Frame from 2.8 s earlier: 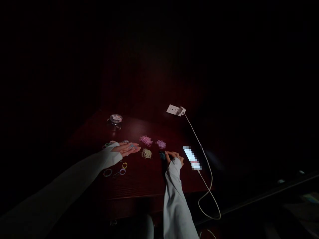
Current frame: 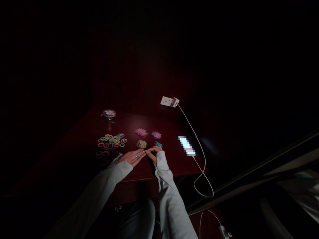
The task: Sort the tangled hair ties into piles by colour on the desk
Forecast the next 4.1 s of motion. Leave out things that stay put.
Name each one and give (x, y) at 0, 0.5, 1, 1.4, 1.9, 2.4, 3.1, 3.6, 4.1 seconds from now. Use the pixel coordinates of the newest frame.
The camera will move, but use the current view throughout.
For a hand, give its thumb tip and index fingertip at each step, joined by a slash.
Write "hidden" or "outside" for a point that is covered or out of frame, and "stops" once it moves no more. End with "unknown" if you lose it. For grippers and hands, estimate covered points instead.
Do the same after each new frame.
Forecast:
bunch of small blue hair ties: (138, 155) (137, 155) (137, 155) (138, 155) (137, 155) (138, 155) (138, 155) (138, 155) (152, 143)
small blue hair tie: (144, 151) (145, 150) (145, 150) (158, 144) hidden hidden hidden hidden hidden
right hand: (145, 149)/(145, 152) (146, 148)/(146, 153) (145, 149)/(146, 154) (160, 142)/(160, 146) (151, 147)/(151, 147) (146, 150)/(145, 151) (155, 144)/(154, 143) (138, 151)/(137, 152) (153, 141)/(152, 144)

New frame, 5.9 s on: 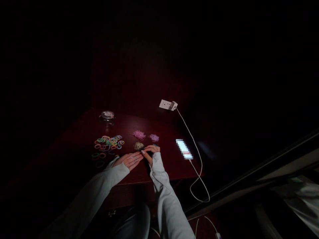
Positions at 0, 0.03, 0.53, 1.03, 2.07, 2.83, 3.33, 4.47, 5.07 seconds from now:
small blue hair tie: (141, 152) (142, 150) (158, 146) hidden hidden hidden hidden hidden hidden
left hand: (132, 155)/(143, 154) (132, 155)/(143, 153) (131, 155)/(140, 151) (132, 155)/(141, 152) (131, 154)/(140, 152) (131, 152)/(141, 153) (133, 153)/(142, 156) (95, 140)/(100, 142) (100, 151)/(107, 151)
right hand: (142, 150)/(142, 151) (144, 149)/(144, 150) (160, 143)/(160, 146) (136, 158)/(136, 156) (160, 142)/(160, 145) (135, 159)/(133, 159) (135, 160)/(133, 160) (162, 142)/(160, 145) (109, 167)/(110, 156)

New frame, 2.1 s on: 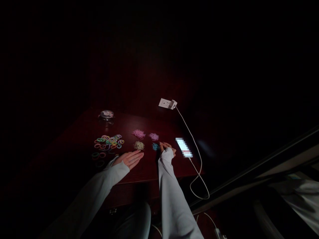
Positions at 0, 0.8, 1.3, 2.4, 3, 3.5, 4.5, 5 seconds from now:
left hand: (131, 153)/(140, 151) (131, 151)/(141, 152) (133, 152)/(142, 155) (95, 140)/(100, 141) (100, 150)/(107, 150) (100, 151)/(104, 152) (99, 152)/(105, 151) (101, 153)/(108, 152)
right hand: (160, 141)/(160, 144) (135, 158)/(133, 158) (135, 159)/(133, 159) (162, 141)/(160, 144) (109, 166)/(110, 156) (110, 156)/(112, 148) (113, 151)/(112, 149) (111, 154)/(110, 148)

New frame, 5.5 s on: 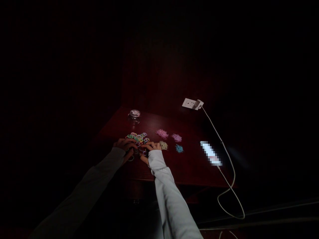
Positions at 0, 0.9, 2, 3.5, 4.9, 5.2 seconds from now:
right hand: (139, 154)/(140, 147) (141, 151)/(141, 150) (145, 150)/(143, 151) (140, 150)/(139, 149) (143, 150)/(140, 147) (145, 151)/(141, 148)

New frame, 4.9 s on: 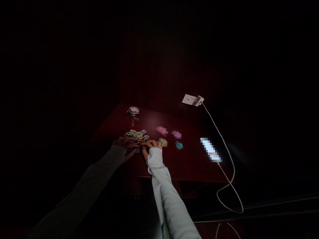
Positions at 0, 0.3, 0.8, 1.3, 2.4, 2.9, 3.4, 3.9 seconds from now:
tangle of thin blue hair ties: (138, 151) (138, 150) (138, 150) (138, 150) (137, 149) (149, 136) (152, 134) (152, 133)
left hand: (133, 149)/(138, 146) (133, 149)/(137, 147) (134, 152)/(136, 147) (134, 146)/(136, 145) (135, 143)/(137, 144) (148, 128)/(148, 131) (151, 133)/(151, 137) (152, 132)/(149, 138)
right hand: (143, 147)/(140, 144) (145, 148)/(141, 145) (145, 148)/(141, 148) (139, 152)/(140, 147) (138, 148)/(139, 149) (149, 136)/(149, 137) (151, 135)/(150, 135) (152, 135)/(152, 135)

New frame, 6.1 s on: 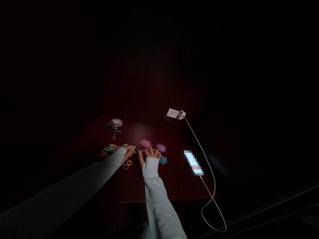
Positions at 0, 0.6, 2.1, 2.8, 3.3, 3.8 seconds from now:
right hand: (143, 151)/(142, 152) (139, 151)/(138, 152) (169, 153)/(167, 156) (138, 153)/(137, 153) (171, 154)/(169, 156) (134, 156)/(132, 151)

